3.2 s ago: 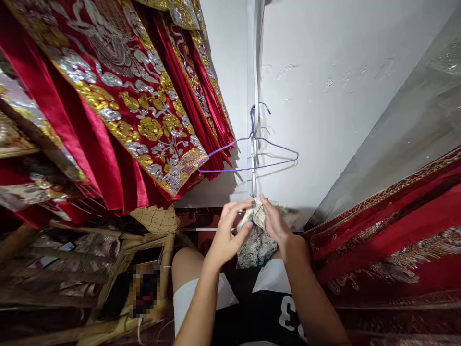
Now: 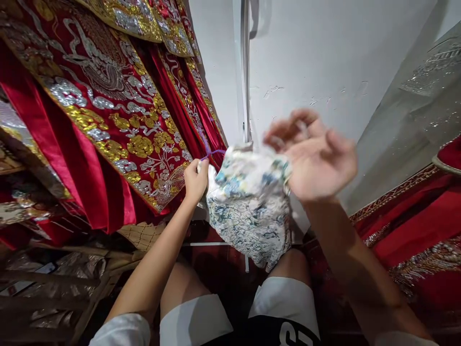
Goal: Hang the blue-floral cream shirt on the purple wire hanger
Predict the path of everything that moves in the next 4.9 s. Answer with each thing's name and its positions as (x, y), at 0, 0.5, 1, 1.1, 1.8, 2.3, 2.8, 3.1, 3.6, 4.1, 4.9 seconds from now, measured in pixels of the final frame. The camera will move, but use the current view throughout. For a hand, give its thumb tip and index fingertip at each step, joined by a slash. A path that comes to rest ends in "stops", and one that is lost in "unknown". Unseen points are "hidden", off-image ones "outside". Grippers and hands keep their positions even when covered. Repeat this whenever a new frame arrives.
blue-floral cream shirt: (249, 204) (173, 272) (232, 206) (231, 209) (238, 215) (237, 216) (237, 215) (236, 216) (242, 211) (257, 207) (245, 213)
purple wire hanger: (215, 153) (182, 204) (247, 142) (241, 149) (247, 162) stops
left hand: (205, 158)/(205, 171) (219, 171)/(231, 167) (202, 213)/(214, 207) (220, 225)/(219, 215) (237, 252)/(233, 235) (244, 258)/(240, 238) (246, 261)/(241, 240) (247, 261)/(243, 243) (232, 249)/(227, 243) (252, 242)/(253, 239) (241, 195)/(241, 193)
right hand: (320, 133)/(288, 132) (240, 223)/(236, 186) (275, 179)/(287, 154) (272, 185)/(281, 158) (249, 242)/(254, 256) (253, 242)/(255, 246) (252, 240)/(255, 249) (252, 239)/(256, 250) (249, 244)/(253, 251) (250, 241)/(256, 250) (251, 178)/(256, 184)

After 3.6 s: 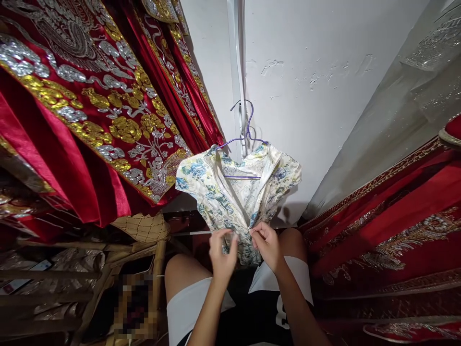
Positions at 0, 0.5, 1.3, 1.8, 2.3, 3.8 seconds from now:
blue-floral cream shirt: (240, 199) (256, 195) (245, 200) (238, 191) (247, 203) (233, 219)
left hand: (232, 237)/(227, 231) (251, 228)/(252, 226) (239, 183)/(239, 181) (179, 152)/(184, 157) unknown
right hand: (249, 230)/(253, 237) (250, 228)/(256, 235) (250, 165)/(255, 171) (247, 193)/(253, 199) (252, 228)/(255, 234) (256, 176)/(247, 168)

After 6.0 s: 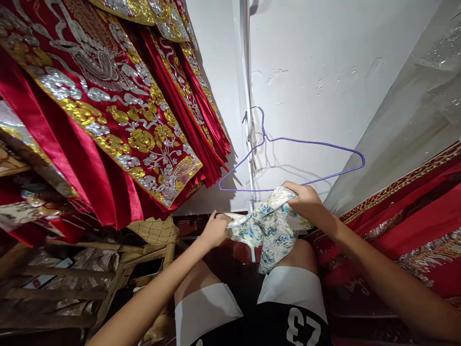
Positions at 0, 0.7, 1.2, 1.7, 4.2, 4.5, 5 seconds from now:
blue-floral cream shirt: (270, 229) (252, 213) (270, 200) (252, 205) (242, 210) (240, 209) (239, 206)
purple wire hanger: (277, 159) (268, 154) (261, 142) (250, 147) (247, 150) stops
left hand: (227, 229)/(234, 226) (223, 164)/(225, 168) (224, 156)/(218, 160) (214, 161)/(215, 166) (228, 234)/(233, 235) (224, 234)/(231, 230) (214, 226)/(213, 223)
right hand: (294, 203)/(285, 198) (303, 187)/(306, 154) (313, 161)/(312, 172) unknown

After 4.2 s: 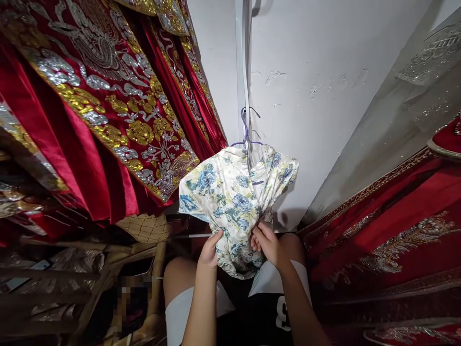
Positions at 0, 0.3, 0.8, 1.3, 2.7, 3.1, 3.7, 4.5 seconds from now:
blue-floral cream shirt: (238, 207) (236, 206) (235, 202) (248, 197) (251, 198) (247, 193) (254, 243) (233, 219)
left hand: (224, 230)/(229, 230) (221, 229)/(227, 226) (210, 222)/(208, 219) (249, 234)/(249, 229) (243, 163)/(243, 165) (183, 189)/(186, 192) (263, 222)/(266, 219) (202, 215)/(200, 215)
right hand: (249, 227)/(251, 236) (245, 225)/(247, 233) (254, 230)/(258, 239) (248, 231)/(251, 241) (250, 177)/(251, 185) (253, 216)/(252, 223) (264, 199)/(244, 211) (262, 180)/(253, 176)

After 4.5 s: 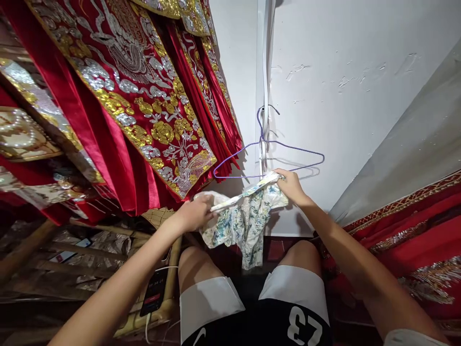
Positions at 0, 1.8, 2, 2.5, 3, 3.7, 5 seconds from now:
blue-floral cream shirt: (246, 217) (263, 202) (266, 197) (225, 251) (245, 206) (253, 207) (267, 199)
purple wire hanger: (264, 156) (263, 143) (258, 139) (189, 198) (275, 149) stops
left hand: (216, 211)/(214, 211) (202, 162)/(217, 165) (208, 152)/(218, 159) (200, 153)/(211, 176) (220, 196)/(234, 199) (250, 238)/(243, 224) (268, 240)/(270, 244)
right hand: (278, 180)/(268, 175) (324, 169)/(305, 173) (335, 146)/(322, 149) (257, 224)/(242, 196) (301, 187)/(307, 162) (281, 220)/(279, 218) (270, 168)/(270, 182)

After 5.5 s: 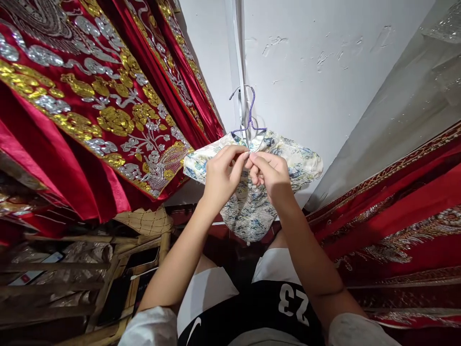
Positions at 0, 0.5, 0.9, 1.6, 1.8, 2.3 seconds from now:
blue-floral cream shirt: (251, 195) (244, 180) (253, 192) (237, 237) (249, 224) (240, 210)
left hand: (248, 158)/(249, 155) (179, 179)/(187, 176) (211, 202)/(212, 202) (235, 203)/(242, 197) (233, 215)/(232, 224) (201, 207)/(199, 213)
right hand: (250, 151)/(249, 168) (248, 205)/(248, 219) (255, 211)/(256, 225) (243, 206)/(231, 208) (242, 202)/(241, 198) (268, 171)/(268, 175)

